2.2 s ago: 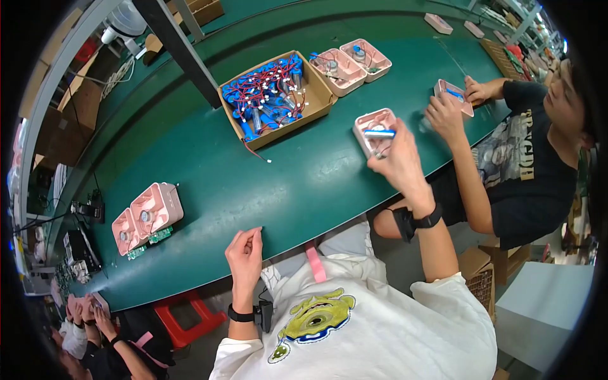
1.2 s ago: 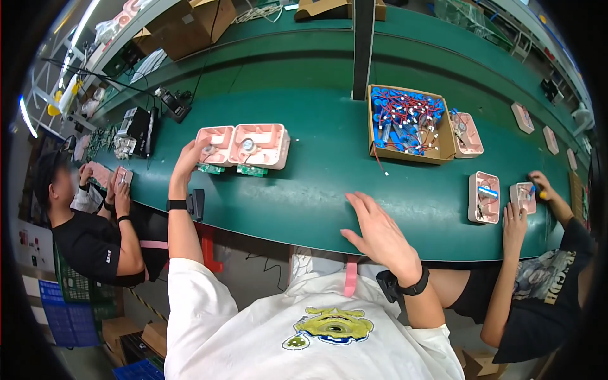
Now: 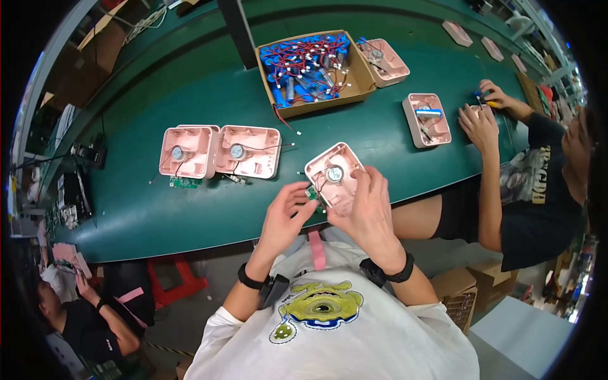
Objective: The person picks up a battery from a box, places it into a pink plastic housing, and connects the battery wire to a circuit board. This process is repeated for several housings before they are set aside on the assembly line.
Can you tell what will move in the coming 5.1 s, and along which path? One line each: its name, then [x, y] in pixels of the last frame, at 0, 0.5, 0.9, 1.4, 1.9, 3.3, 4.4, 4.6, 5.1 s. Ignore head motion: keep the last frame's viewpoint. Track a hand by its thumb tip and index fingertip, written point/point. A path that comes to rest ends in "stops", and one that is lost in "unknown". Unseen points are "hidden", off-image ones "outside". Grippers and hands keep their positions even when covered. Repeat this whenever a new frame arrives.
pink plastic housing: [336, 177] [347, 128] stops
blue and silver battery with wire: hidden hidden hidden hidden hidden hidden [342, 64] [360, 99] [395, 56]
green circuit board: [313, 195] [317, 184] [308, 174] [300, 158] [302, 132] [296, 158] [307, 145] [310, 138] [349, 93]
left hand: [311, 202]/[306, 188] [316, 183]/[312, 169] [309, 170]/[303, 160] [302, 153]/[295, 142] [306, 129]/[299, 118] [302, 163]/[296, 155] [311, 151]/[307, 143] [315, 144]/[310, 134] [353, 101]/[347, 89]
right hand: [337, 210]/[358, 170] [333, 160]/[325, 150] [331, 152]/[329, 149] [335, 126]/[331, 124] [333, 112]/[335, 109] [333, 122]/[336, 111] [391, 24]/[376, 10] [383, 56]/[365, 45] [490, 65]/[479, 49]

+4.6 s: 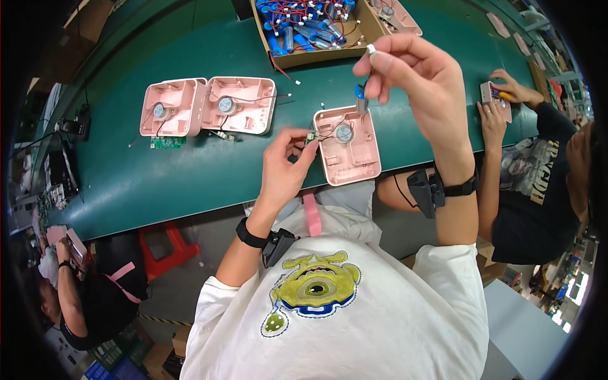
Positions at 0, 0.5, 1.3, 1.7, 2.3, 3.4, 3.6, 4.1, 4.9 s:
pink plastic housing: [347, 144] [347, 144] [347, 144] [347, 144] [347, 144] [348, 115] [366, 110] [444, 82] [445, 86]
pink plastic housing: [238, 105] [238, 105] [238, 105] [238, 105] [238, 105] [238, 105] [238, 105] [237, 73] [299, 107]
blue and silver battery with wire: [361, 99] [395, 55] [347, 85] [353, 97] hidden [344, 90] [361, 94] [447, 67] [448, 65]
green circuit board: [311, 138] [349, 93] [316, 117] [311, 112] [317, 111] [346, 148] [362, 137] hidden hidden
green circuit board: [223, 136] [223, 136] [223, 136] [223, 136] [223, 136] [223, 136] [223, 136] [223, 136] [264, 115]
left hand: [315, 144]/[310, 134] [354, 101]/[347, 89] [321, 123]/[316, 113] [316, 118]/[312, 111] [315, 118]/[312, 109] [336, 131]/[335, 128] [346, 142]/[348, 132] [263, 111]/[259, 98] [261, 120]/[263, 101]
right hand: [383, 56]/[366, 44] [491, 64]/[480, 48] [369, 64]/[361, 54] [339, 99]/[341, 95] [334, 116]/[334, 112] [338, 157]/[376, 103] [358, 140]/[395, 93] [437, 97]/[465, 74] [355, 100]/[356, 94]

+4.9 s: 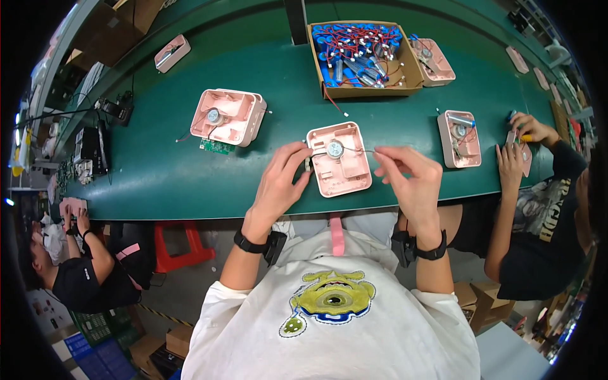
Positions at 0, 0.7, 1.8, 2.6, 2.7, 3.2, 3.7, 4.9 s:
pink plastic housing: [339, 160] [359, 178] stops
green circuit board: [308, 163] [320, 143] [322, 157] stops
left hand: [306, 167]/[309, 152] [322, 147]/[321, 136] [325, 161]/[322, 149] [328, 164]/[326, 152] stops
right hand: [383, 157]/[384, 151] [374, 140]/[366, 137] [343, 154]/[346, 150] [340, 159]/[344, 153] [340, 159]/[344, 154] [339, 160]/[343, 154] [339, 158]/[339, 154] [404, 64]/[388, 60]

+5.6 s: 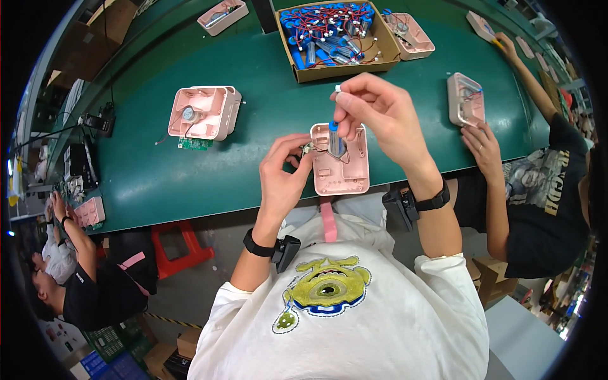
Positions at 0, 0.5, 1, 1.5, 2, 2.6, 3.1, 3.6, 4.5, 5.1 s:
pink plastic housing: [340, 159] [340, 159] [340, 159] [340, 159] [340, 159] [353, 143] [451, 111] [469, 102] [485, 103] [485, 103]
pink plastic housing: [199, 113] [199, 113] [199, 113] [199, 113] [199, 113] [199, 113] [199, 113] [199, 113] [248, 136] [341, 163]
blue and silver battery with wire: [335, 139] [339, 128] [328, 124] [326, 131] [326, 131] [334, 126] [441, 97] [462, 89] [474, 82] [474, 82]
green circuit board: [308, 148] [311, 148] [312, 146] [313, 149] [313, 149] [340, 179] hidden hidden hidden hidden
green circuit board: [195, 143] [195, 143] [195, 143] [195, 143] [195, 143] [195, 143] [195, 143] [195, 143] [213, 161] [310, 161]
left hand: [310, 154]/[309, 140] [313, 155]/[313, 140] [314, 153]/[313, 137] [312, 156]/[314, 138] [311, 155]/[312, 139] [334, 171]/[331, 167] [268, 147]/[270, 141] [248, 157]/[248, 152] [207, 119]/[210, 112] [330, 128]/[335, 120]
right hand: [343, 97]/[335, 96] [339, 111]/[334, 110] [327, 151]/[329, 149] [327, 152]/[328, 154] [327, 154]/[330, 147] [336, 186]/[357, 133] [434, 130]/[458, 102] [457, 114]/[475, 91] [368, 160]/[372, 140] [343, 142]/[342, 132]

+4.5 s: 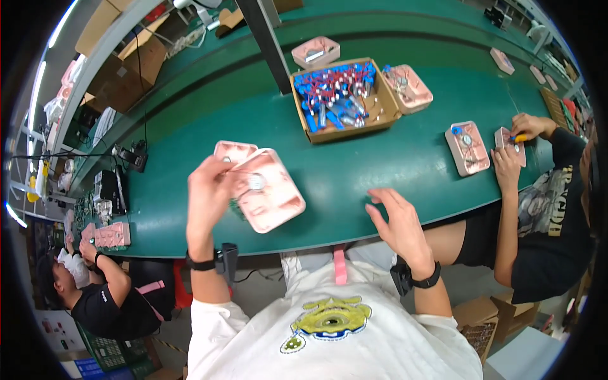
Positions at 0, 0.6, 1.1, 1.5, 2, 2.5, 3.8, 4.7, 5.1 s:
pink plastic housing: [267, 190] [348, 214] [351, 206] [357, 210] stops
blue and silver battery with wire: hidden hidden hidden hidden hidden hidden hidden [372, 126] [349, 200]
green circuit board: [237, 209] [320, 213] [325, 220] [328, 213] [327, 206] stops
left hand: [232, 173]/[234, 167] [338, 183]/[342, 176] [320, 213]/[314, 200] [326, 213]/[323, 207] [327, 205]/[325, 199] [332, 210]/[333, 200] stops
right hand: [370, 211]/[374, 193] [349, 195]/[348, 186] [362, 177]/[355, 176] [372, 176]/[367, 176] [367, 186]/[365, 185] [344, 206]/[348, 203] [347, 197]/[350, 191] [379, 100]/[368, 97] [360, 164]/[353, 163]

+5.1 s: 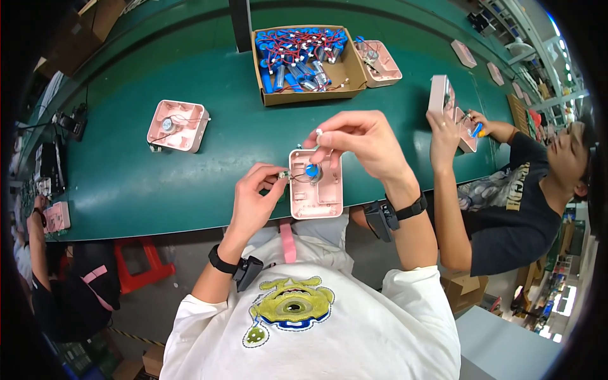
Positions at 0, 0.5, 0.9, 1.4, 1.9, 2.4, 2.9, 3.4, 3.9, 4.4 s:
pink plastic housing: [316, 183] [316, 183] [316, 183] [316, 183] [316, 183] [315, 173] [410, 134] stops
pink plastic housing: [178, 125] [178, 125] [178, 125] [178, 125] [178, 125] [178, 125] [178, 125] [219, 143] [289, 171] [301, 179]
blue and silver battery with wire: [312, 171] [304, 153] [311, 157] [311, 159] [311, 159] [307, 166] [410, 115] stops
green circuit board: [283, 176] [285, 177] [287, 176] [290, 181] [287, 176] [295, 205] hidden hidden hidden hidden
green circuit board: [156, 148] [156, 148] [156, 148] [156, 148] [156, 148] [156, 148] [156, 148] [185, 155] [256, 156] [265, 157]
left hand: [282, 181]/[284, 171] [287, 181]/[287, 171] [287, 181]/[285, 170] [289, 185]/[288, 175] [287, 180]/[287, 169] [306, 195]/[307, 190] [167, 150]/[148, 150] [206, 156]/[185, 138] [262, 177]/[253, 147] [263, 162]/[268, 143]
right hand: [325, 132]/[316, 131] [319, 146]/[315, 146] [300, 183]/[303, 175] [304, 182]/[305, 181] [331, 176]/[337, 154] [308, 203]/[336, 155] [403, 144]/[421, 117] [305, 177]/[307, 151] [319, 183]/[318, 170] [329, 148]/[317, 140]

